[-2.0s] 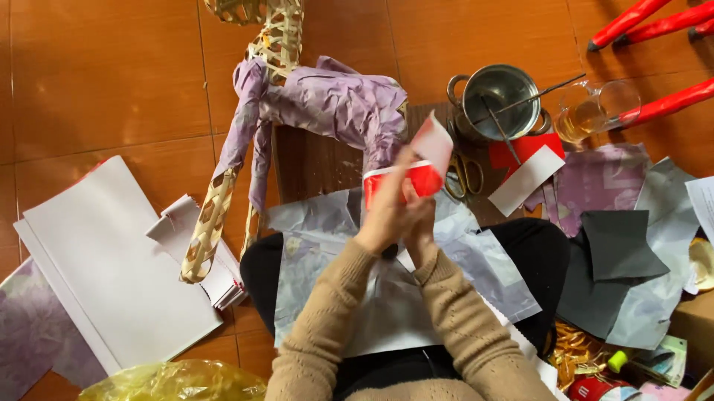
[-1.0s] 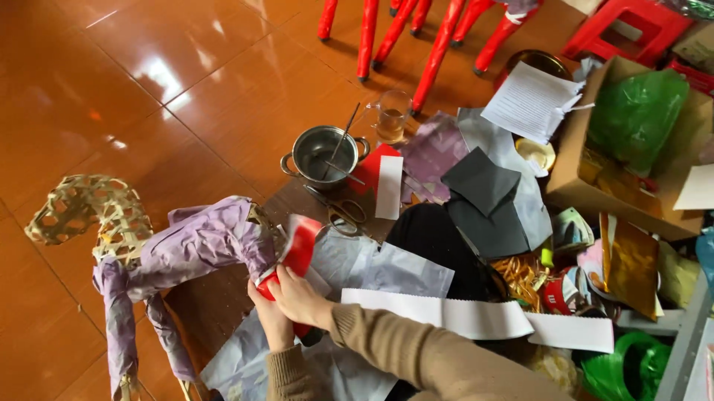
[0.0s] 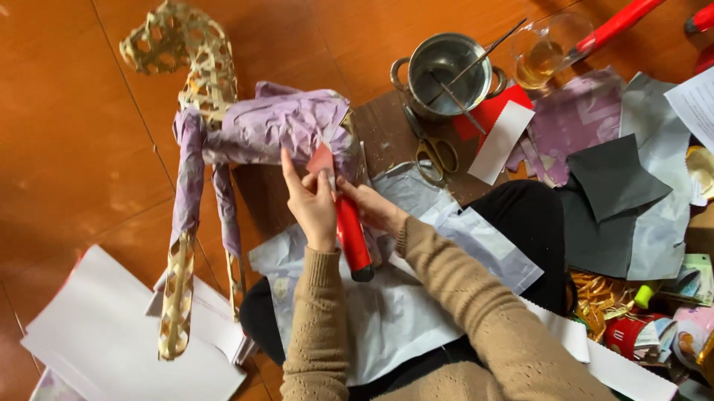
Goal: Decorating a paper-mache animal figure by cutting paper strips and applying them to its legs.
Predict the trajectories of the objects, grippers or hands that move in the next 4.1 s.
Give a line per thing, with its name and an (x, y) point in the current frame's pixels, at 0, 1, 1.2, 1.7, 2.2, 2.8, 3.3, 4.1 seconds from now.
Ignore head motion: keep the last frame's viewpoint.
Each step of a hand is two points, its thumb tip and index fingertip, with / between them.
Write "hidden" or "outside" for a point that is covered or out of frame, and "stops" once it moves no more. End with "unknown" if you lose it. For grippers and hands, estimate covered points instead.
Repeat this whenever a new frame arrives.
thin dark glue stick: (457, 102) (433, 142) (408, 193) (383, 196) (453, 78) (460, 105) stops
left hand: (322, 176)/(280, 152) (319, 173)/(314, 150) (321, 173)/(314, 147) (336, 187)/(316, 155) stops
right hand: (336, 181)/(341, 205) (461, 175)/(452, 162) (417, 204)/(403, 191) (424, 213)/(407, 204) (448, 123)/(448, 92) outside/(384, 345) (500, 289)/(456, 262) (538, 305)/(486, 296)

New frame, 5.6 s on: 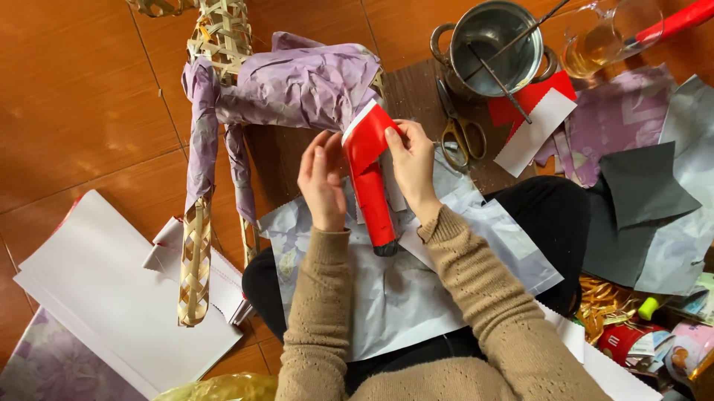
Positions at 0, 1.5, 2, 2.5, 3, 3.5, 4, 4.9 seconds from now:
paper-mache bamboo horse figure: (292, 89) (298, 85) (296, 84) (301, 83) (296, 85) (334, 36) (321, 89) (326, 38)
red paper strip with white back: (366, 136) (368, 137) (367, 135) (372, 136) (423, 38) stops
large pale grey-blue paper sheet: (396, 284) (396, 284) (396, 284) (396, 284) (396, 284) (396, 284) (411, 281) (372, 299)
left hand: (320, 150)/(321, 134) (379, 170)/(363, 157) (383, 170)/(366, 156) (387, 172)/(359, 152) (241, 214)/(212, 203) (208, 207)/(210, 198) (327, 283)/(295, 266) (323, 351)/(311, 324)
right hand: (390, 129)/(391, 135) (390, 124)/(391, 123) (380, 121)/(379, 130) (389, 111)/(384, 129) (377, 213)/(383, 187) (416, 168)/(420, 133) (480, 338)/(466, 295) (296, 184)/(292, 173)

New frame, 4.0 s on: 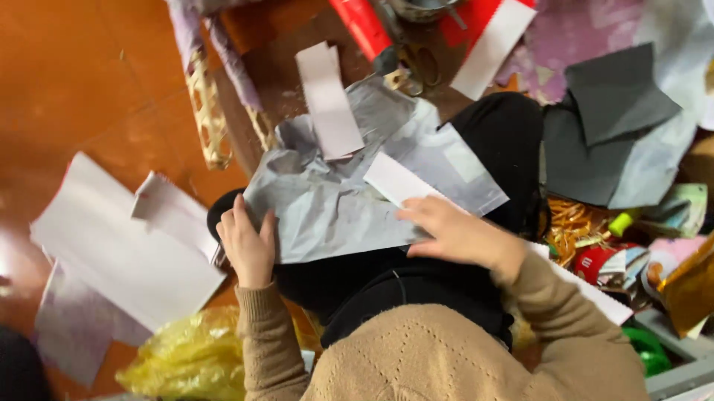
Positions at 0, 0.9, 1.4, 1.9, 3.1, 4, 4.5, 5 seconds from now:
paper-mache bamboo horse figure: (229, 9) outside outside outside outside outside stops
black paper square: (619, 94) (619, 94) (619, 94) (619, 94) (627, 91) (316, 180) (280, 189) (260, 177)
large pale grey-blue paper sheet: (346, 200) (311, 221) (344, 213) (357, 208) (341, 216) stops
left hand: (270, 210)/(238, 195) (266, 269)/(256, 247) (299, 170)/(298, 166) (316, 180)/(303, 169) (247, 136)/(242, 157) (326, 207)/(289, 170) (234, 185)/(240, 179) (226, 176)/(250, 166)
right hand: (406, 245)/(395, 208) (240, 121)/(240, 114) (239, 110)/(261, 119) (242, 79)/(248, 82) (588, 130)/(612, 113) (300, 178)/(302, 185) (279, 169)/(278, 147) (270, 198)/(244, 172)

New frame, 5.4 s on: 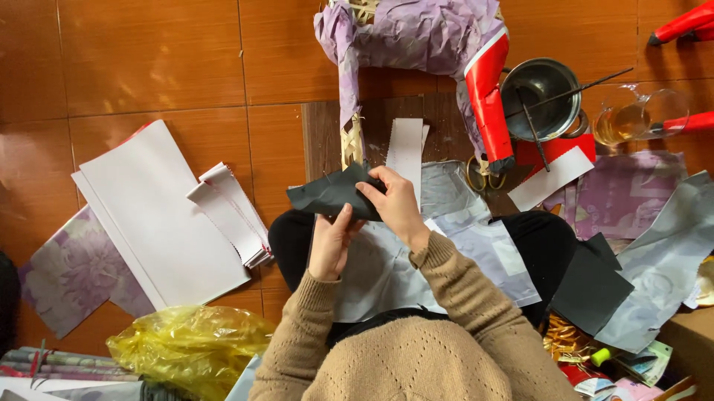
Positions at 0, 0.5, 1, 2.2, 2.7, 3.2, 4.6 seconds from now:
paper-mache bamboo horse figure: (415, 36) (408, 39) (406, 42) (376, 61) (416, 29) (416, 29) (421, 26)
red paper strip with white back: (439, 247) (439, 247) (439, 247) (439, 247) (439, 250) (446, 251) (594, 208)
black paper square: (335, 194) (358, 190) (369, 193) (352, 191) stops
left hand: (348, 199)/(339, 192) (355, 170)/(341, 163) (369, 172)/(351, 158) (370, 170)/(360, 175) (358, 164)/(364, 165) (356, 166)/(360, 166) (360, 170)/(361, 182)
right hand: (358, 184)/(363, 181) (354, 174)/(359, 155) (401, 198)/(404, 166) (403, 202)/(401, 195) (448, 245)/(449, 241) (448, 246)/(448, 246) (512, 99)/(515, 100)

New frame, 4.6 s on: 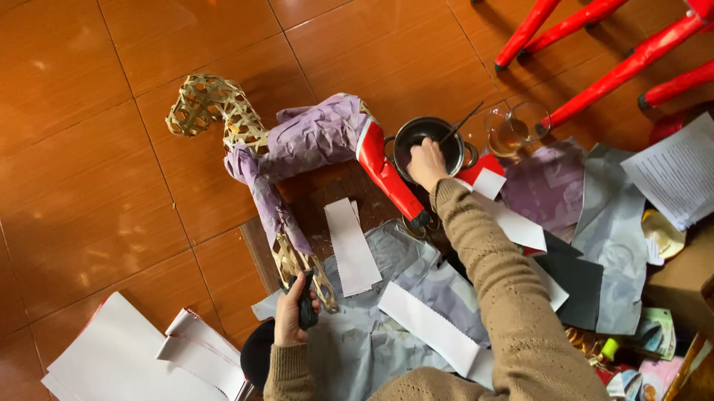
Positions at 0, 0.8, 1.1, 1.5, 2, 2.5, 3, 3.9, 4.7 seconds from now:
paper-mache bamboo horse figure: (307, 140) (305, 150) (302, 153) (299, 158) (304, 158) (304, 158) (306, 156) stops
red paper strip with white back: (513, 223) (389, 201) (348, 291) (292, 303) (307, 289) (320, 278) (321, 275) (264, 303) (307, 246)
black paper square: (305, 301) (310, 302) (310, 314) (309, 317) stops
left hand: (302, 274)/(309, 282) (298, 268)/(307, 275) (271, 276)/(301, 269) (277, 303)/(290, 298) (284, 294)/(290, 300) (290, 292)/(280, 286) (318, 282)/(294, 274) (244, 298)/(194, 302) (310, 265)/(287, 258)
right hand: (411, 158)/(415, 156) (402, 206)/(398, 183) (310, 311)/(290, 300) (301, 322)/(278, 310) (327, 286)/(330, 287) (325, 278)/(331, 266) (326, 283)/(331, 294) (283, 279)/(289, 272) (308, 269)/(316, 282)

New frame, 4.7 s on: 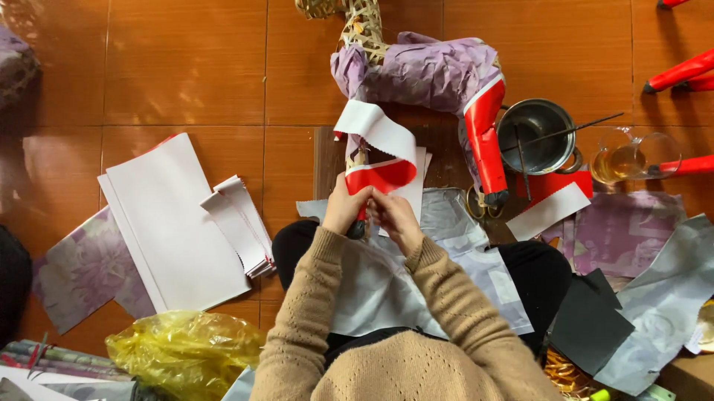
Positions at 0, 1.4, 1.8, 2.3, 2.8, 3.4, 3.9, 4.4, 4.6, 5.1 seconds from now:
red paper strip with white back: (382, 167) (353, 190) (402, 148) (360, 173) (325, 109) (409, 122) (363, 161) (342, 115) (353, 174) (380, 119)
left hand: (374, 187)/(353, 172) (328, 102)/(327, 80) (371, 163)/(345, 149) (380, 182)/(352, 148) (333, 108)/(298, 74) (372, 142)/(350, 133) (376, 148)/(356, 136) (334, 96)/(301, 64) (368, 89)/(355, 41) (370, 128)/(355, 124)
right hand: (371, 188)/(373, 204) (347, 183)/(367, 147) (372, 158)/(370, 169) (347, 137)/(347, 156) (350, 128)/(354, 137) (376, 137)/(375, 147) (358, 123)/(355, 139) (354, 115)/(359, 121) (349, 141)/(369, 97) (377, 126)/(376, 139)

